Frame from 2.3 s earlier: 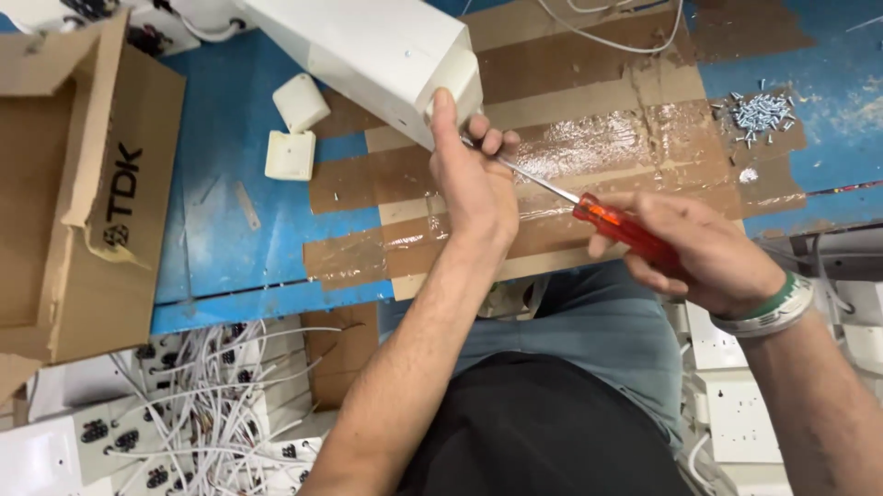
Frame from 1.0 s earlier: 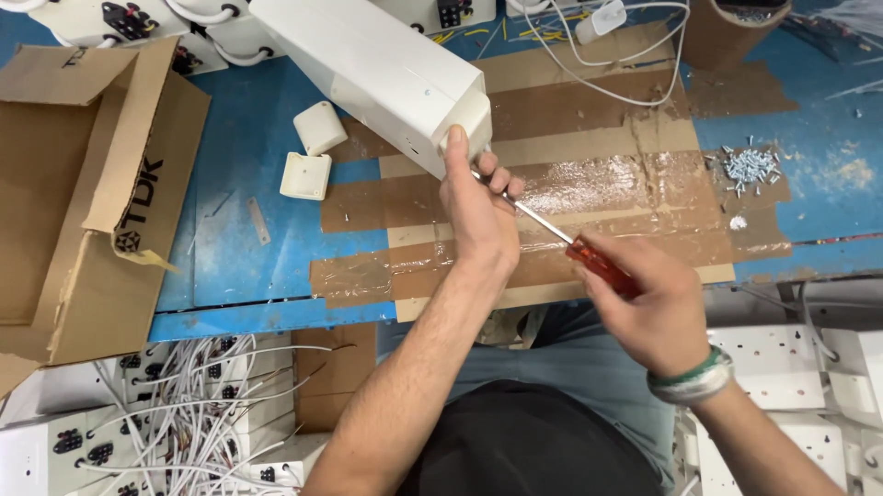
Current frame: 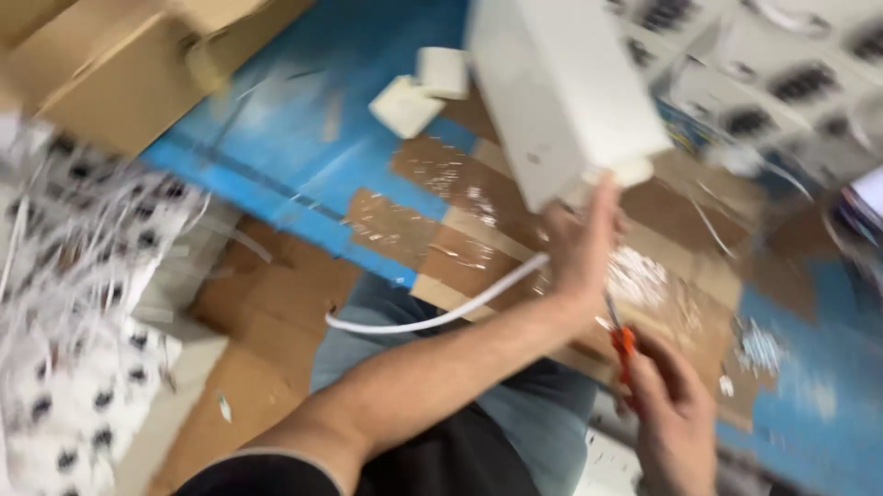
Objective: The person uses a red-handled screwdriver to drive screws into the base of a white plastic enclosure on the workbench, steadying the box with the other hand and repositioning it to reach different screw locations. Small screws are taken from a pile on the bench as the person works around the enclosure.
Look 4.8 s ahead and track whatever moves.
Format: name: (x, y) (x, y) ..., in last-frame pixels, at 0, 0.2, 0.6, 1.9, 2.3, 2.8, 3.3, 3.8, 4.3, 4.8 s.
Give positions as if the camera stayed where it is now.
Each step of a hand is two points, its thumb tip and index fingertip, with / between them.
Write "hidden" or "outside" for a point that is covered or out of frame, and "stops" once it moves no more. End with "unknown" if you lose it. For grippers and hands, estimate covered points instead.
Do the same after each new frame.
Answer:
red-handled screwdriver: (622, 340) (630, 325) (620, 328) (608, 326) (627, 321) (629, 319) (627, 334) (620, 328) (618, 332) (629, 327)
white enclosure with cable: (563, 90) (535, 92) (523, 87) (532, 99) (547, 98) (541, 99) (549, 100) stops
left hand: (610, 179)/(602, 187) (586, 176)/(582, 172) (578, 179)/(566, 170) (582, 179)/(562, 170) (593, 172)/(595, 171) (585, 170)/(593, 162) (568, 184)/(576, 179) (547, 194)/(573, 194) (558, 212)/(573, 201) (558, 216)/(569, 193)
right hand: (642, 357)/(633, 332) (639, 337)/(635, 322) (662, 328)/(609, 327) (595, 336)/(625, 321) (626, 330)/(638, 315) (619, 335)/(635, 314) (616, 350)/(634, 329) (619, 344)/(623, 328) (619, 347)/(619, 332) (649, 327)/(614, 321)

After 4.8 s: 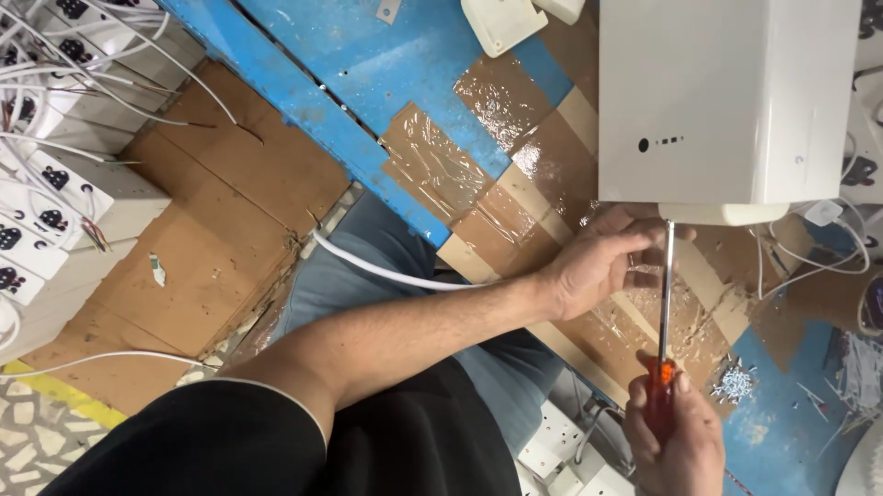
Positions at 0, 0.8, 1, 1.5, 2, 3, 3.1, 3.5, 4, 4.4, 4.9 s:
red-handled screwdriver: (662, 369) (665, 356) (649, 366) (670, 356) (656, 357) (662, 369) (648, 362) (686, 378) (663, 367) (675, 374) (680, 357)
white enclosure with cable: (723, 94) (728, 96) (726, 97) (726, 101) (737, 99) (802, 108) (796, 106) (787, 93) (794, 105) (772, 86) (785, 94)
left hand: (651, 233)/(675, 212) (659, 245)/(675, 222) (663, 243)/(673, 225) (663, 217)/(677, 194) (672, 211)/(681, 201) (767, 202)/(709, 211) (762, 201)/(705, 209) (757, 189)/(698, 196) (766, 195)/(710, 203) (763, 183)/(704, 171) (780, 194)/(732, 189)
right hand: (687, 380)/(646, 355) (661, 368)/(674, 358) (678, 381)/(654, 354) (661, 368)/(686, 355) (688, 388)/(657, 343) (692, 403)/(657, 365) (668, 392)/(641, 358) (661, 389)/(711, 370) (656, 397)/(671, 367) (642, 391)/(694, 371) (657, 381)/(691, 358)

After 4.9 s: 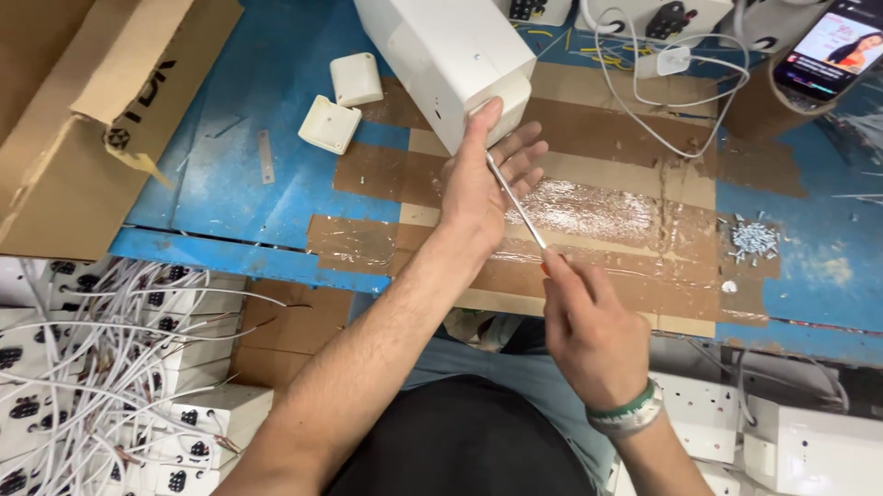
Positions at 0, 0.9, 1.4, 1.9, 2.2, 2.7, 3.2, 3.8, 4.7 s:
white enclosure with cable: (447, 58) (444, 53) (446, 53) (441, 56) (438, 55) (418, 46) (395, 44) (421, 41) (420, 44)
left hand: (493, 108)/(511, 117) (487, 102)/(499, 123) (489, 100)/(501, 121) (485, 102)/(495, 121) (484, 100)/(495, 119) (472, 101)/(487, 115) (452, 101)/(471, 99) (458, 113)/(484, 115) (454, 104)/(475, 119)
right hand: (551, 285)/(548, 251) (541, 287)/(549, 251) (556, 285)/(559, 252) (558, 288)/(556, 244) (543, 283)/(544, 245) (583, 272)/(551, 265) (579, 262)/(538, 256) (543, 272)/(557, 233) (545, 254)/(535, 239)

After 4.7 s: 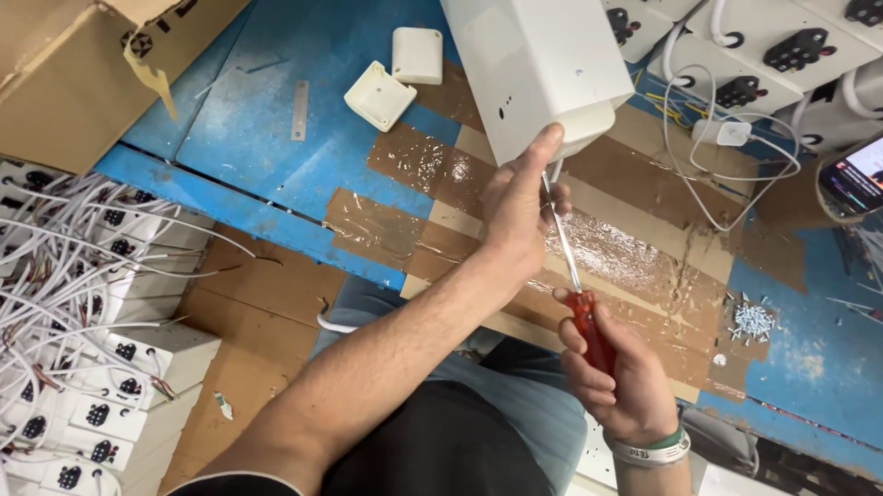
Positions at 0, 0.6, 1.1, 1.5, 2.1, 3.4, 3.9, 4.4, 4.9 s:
red-handled screwdriver: (581, 302) (599, 298) (600, 301) (595, 299) (587, 299) (583, 299) (589, 299) (588, 298) (582, 300)
right hand: (583, 312)/(574, 291) (585, 306)/(606, 271) (617, 325)/(612, 291) (587, 323)/(604, 292) (588, 325)/(600, 291) (611, 333)/(581, 313) (638, 329)/(605, 295) (582, 320)/(605, 289) (579, 328)/(599, 298)

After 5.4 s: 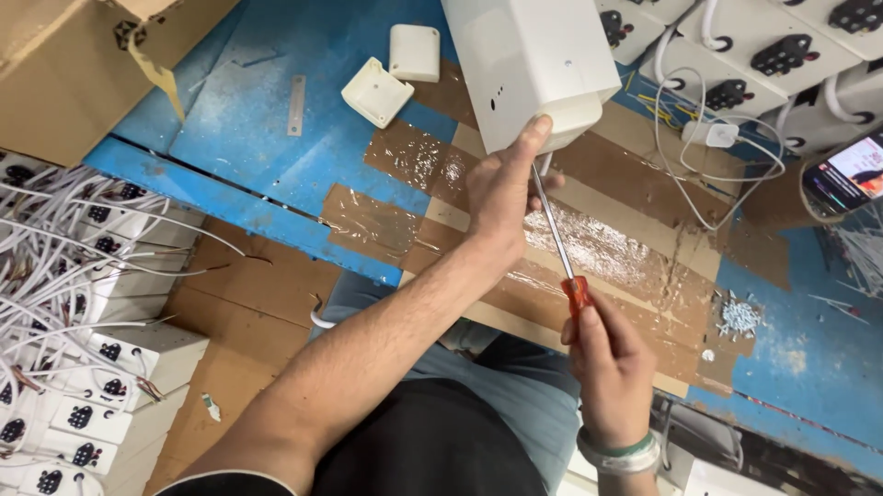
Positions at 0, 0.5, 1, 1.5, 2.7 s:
red-handled screwdriver: (574, 288) (569, 283) (583, 290) (595, 288) (585, 286)
left hand: (541, 128)/(548, 150) (538, 128)/(545, 143) (518, 159)/(546, 157) (534, 174)/(548, 150) (533, 169)/(542, 155)
right hand: (587, 317)/(577, 291) (598, 318)/(569, 298) (626, 298)/(580, 285) (585, 302)/(609, 277) (622, 306)/(577, 294)

